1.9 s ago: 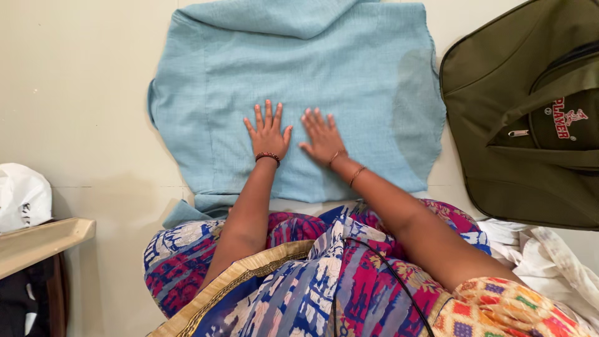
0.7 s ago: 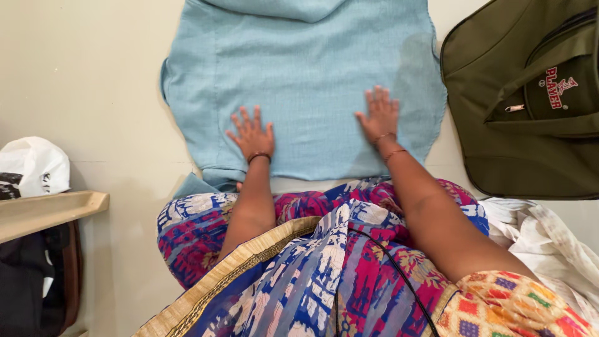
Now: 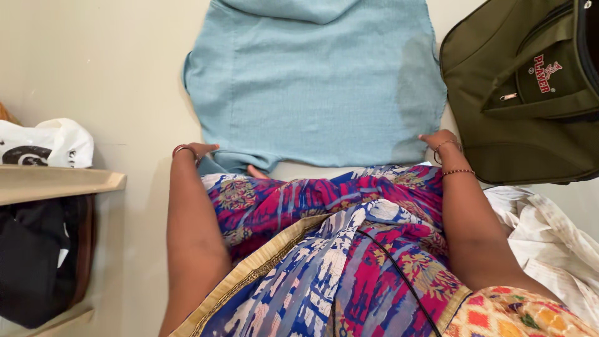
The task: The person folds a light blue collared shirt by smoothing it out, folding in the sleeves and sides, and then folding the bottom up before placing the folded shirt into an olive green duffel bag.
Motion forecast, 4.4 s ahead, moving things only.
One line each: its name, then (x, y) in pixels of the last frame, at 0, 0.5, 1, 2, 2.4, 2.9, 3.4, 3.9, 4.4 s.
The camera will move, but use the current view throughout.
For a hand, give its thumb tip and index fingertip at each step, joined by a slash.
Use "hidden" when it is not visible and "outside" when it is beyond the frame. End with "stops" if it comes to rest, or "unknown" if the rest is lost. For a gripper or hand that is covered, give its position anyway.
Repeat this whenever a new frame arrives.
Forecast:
light blue collared shirt: (316, 71) (321, 73) (317, 71) (320, 77) (323, 70) (323, 75) stops
left hand: (218, 144)/(197, 146) (243, 150)/(232, 149) (216, 124)/(208, 128) (192, 97)/(196, 96) (207, 121)/(204, 107) (222, 141)/(209, 123) (261, 131)/(253, 118) (205, 80)/(208, 76) (174, 62)/(167, 60)
right hand: (419, 134)/(436, 140) (406, 145)/(421, 147) (422, 122)/(436, 113) (439, 105)/(436, 103) (427, 113)/(431, 101) (414, 135)/(416, 126) (415, 131)/(416, 126) (418, 131)/(419, 126) (418, 131)/(419, 129)

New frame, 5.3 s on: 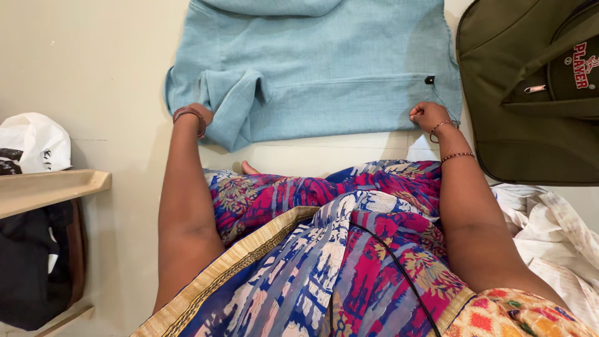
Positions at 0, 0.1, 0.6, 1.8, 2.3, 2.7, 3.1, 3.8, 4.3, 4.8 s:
left hand: (212, 114)/(206, 123) (225, 95)/(220, 109) outside (210, 124)/(191, 117) (213, 139)/(195, 125) (208, 132)/(195, 124) (257, 108)/(255, 105) (240, 120)/(226, 116) (320, 150)/(319, 125) (324, 149)/(324, 121)
right hand: (413, 119)/(414, 117) (413, 118)/(414, 116) (415, 119)/(415, 118) (413, 103)/(434, 79) (383, 99)/(389, 79) (393, 131)/(403, 127) (370, 119)/(372, 109) (434, 115)/(445, 116) (318, 126)/(319, 105) (397, 87)/(417, 72)

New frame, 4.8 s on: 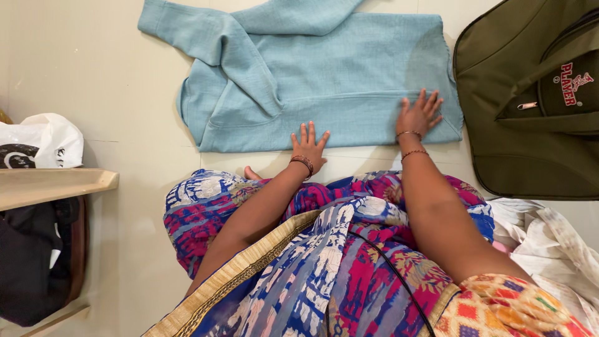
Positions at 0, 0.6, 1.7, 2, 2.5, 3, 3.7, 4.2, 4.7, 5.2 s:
left hand: (326, 158)/(327, 130) (296, 127)/(285, 103) (318, 123)/(313, 98) (319, 122)/(315, 98) (318, 123)/(315, 98) (318, 121)/(314, 97) (294, 121)/(281, 98) (253, 100)/(224, 92) (317, 120)/(317, 98) (319, 133)/(318, 110)
right hand: (400, 98)/(420, 84) (338, 119)/(341, 97) (352, 113)/(352, 90) (418, 93)/(434, 73) (321, 130)/(319, 104) (388, 92)/(406, 68) (340, 119)/(345, 91) (341, 120)/(346, 92) (373, 106)/(384, 80) (395, 109)/(412, 86)

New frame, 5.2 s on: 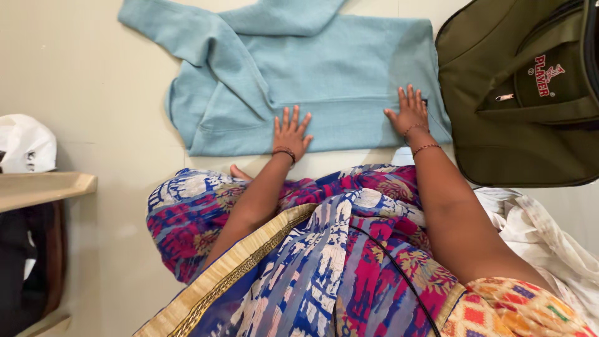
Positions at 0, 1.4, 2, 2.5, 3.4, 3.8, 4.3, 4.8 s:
light blue collared shirt: (309, 86) (292, 91) (300, 89) (302, 94) (302, 89) (311, 91) stops
left hand: (311, 136)/(309, 112) (247, 133)/(237, 118) (242, 131)/(231, 115) (242, 133)/(233, 116) (240, 130)/(231, 118) (226, 136)/(221, 120) (209, 130)/(213, 123) (208, 132)/(213, 125)
right hand: (386, 111)/(402, 87) (211, 80)/(204, 51) (339, 139)/(340, 130) (272, 101)/(264, 79) (403, 94)/(407, 87) (401, 105)/(413, 94) (416, 107)/(429, 92) (403, 101)/(409, 101)

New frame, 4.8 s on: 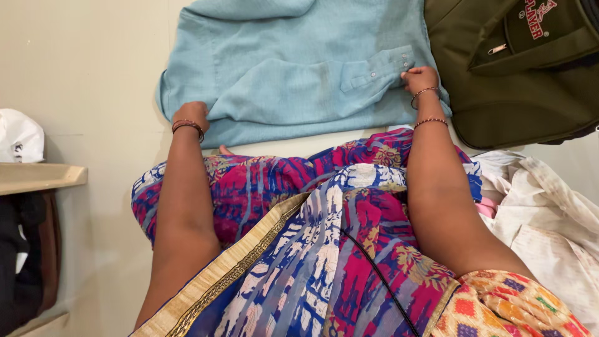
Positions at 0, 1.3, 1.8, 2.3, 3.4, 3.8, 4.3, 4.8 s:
light blue collared shirt: (305, 67) (298, 75) (294, 73) (295, 69) (281, 61) stops
left hand: (201, 121)/(205, 114) (189, 127)/(192, 125) (196, 140)/(198, 134) (199, 135)/(201, 132) (294, 119)/(281, 93) (227, 111)/(193, 124) (283, 103)/(263, 83) (273, 97)/(257, 77)
right hand: (401, 75)/(407, 74) (431, 94)/(430, 92) (432, 101)/(436, 98) (435, 91)/(443, 84) (368, 105)/(369, 84) (371, 104)/(371, 86) (372, 99)/(373, 82) (368, 91)/(377, 71)

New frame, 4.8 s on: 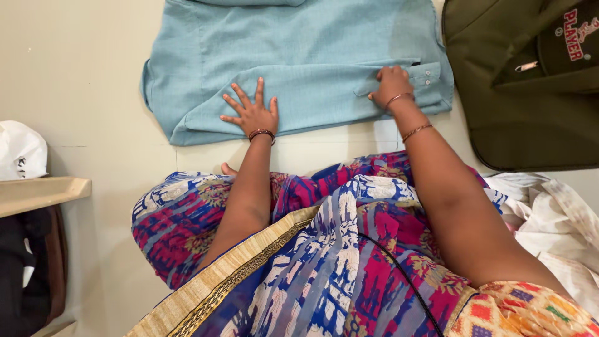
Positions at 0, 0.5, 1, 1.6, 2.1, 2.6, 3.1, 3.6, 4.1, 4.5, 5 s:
light blue collared shirt: (298, 58) (298, 58) (298, 58) (298, 58) (298, 58) (298, 58) (298, 58) (298, 58) (298, 58) (298, 58) (269, 70)
left hand: (275, 99)/(260, 79) (273, 96)/(258, 75) (292, 98)/(279, 72) (287, 108)/(276, 84) (229, 113)/(201, 107) (311, 103)/(303, 76) (312, 107)/(304, 82) (311, 124)/(303, 100) (297, 145)/(293, 123) (291, 131)/(279, 110) (300, 135)/(290, 107)
right hand: (370, 96)/(379, 76) (306, 109)/(309, 81) (358, 83)/(372, 57) (358, 82)/(372, 57) (357, 82)/(372, 56) (346, 85)/(357, 56) (339, 93)/(344, 65) (364, 93)/(373, 68) (364, 107)/(372, 94) (328, 73)/(326, 71) outside

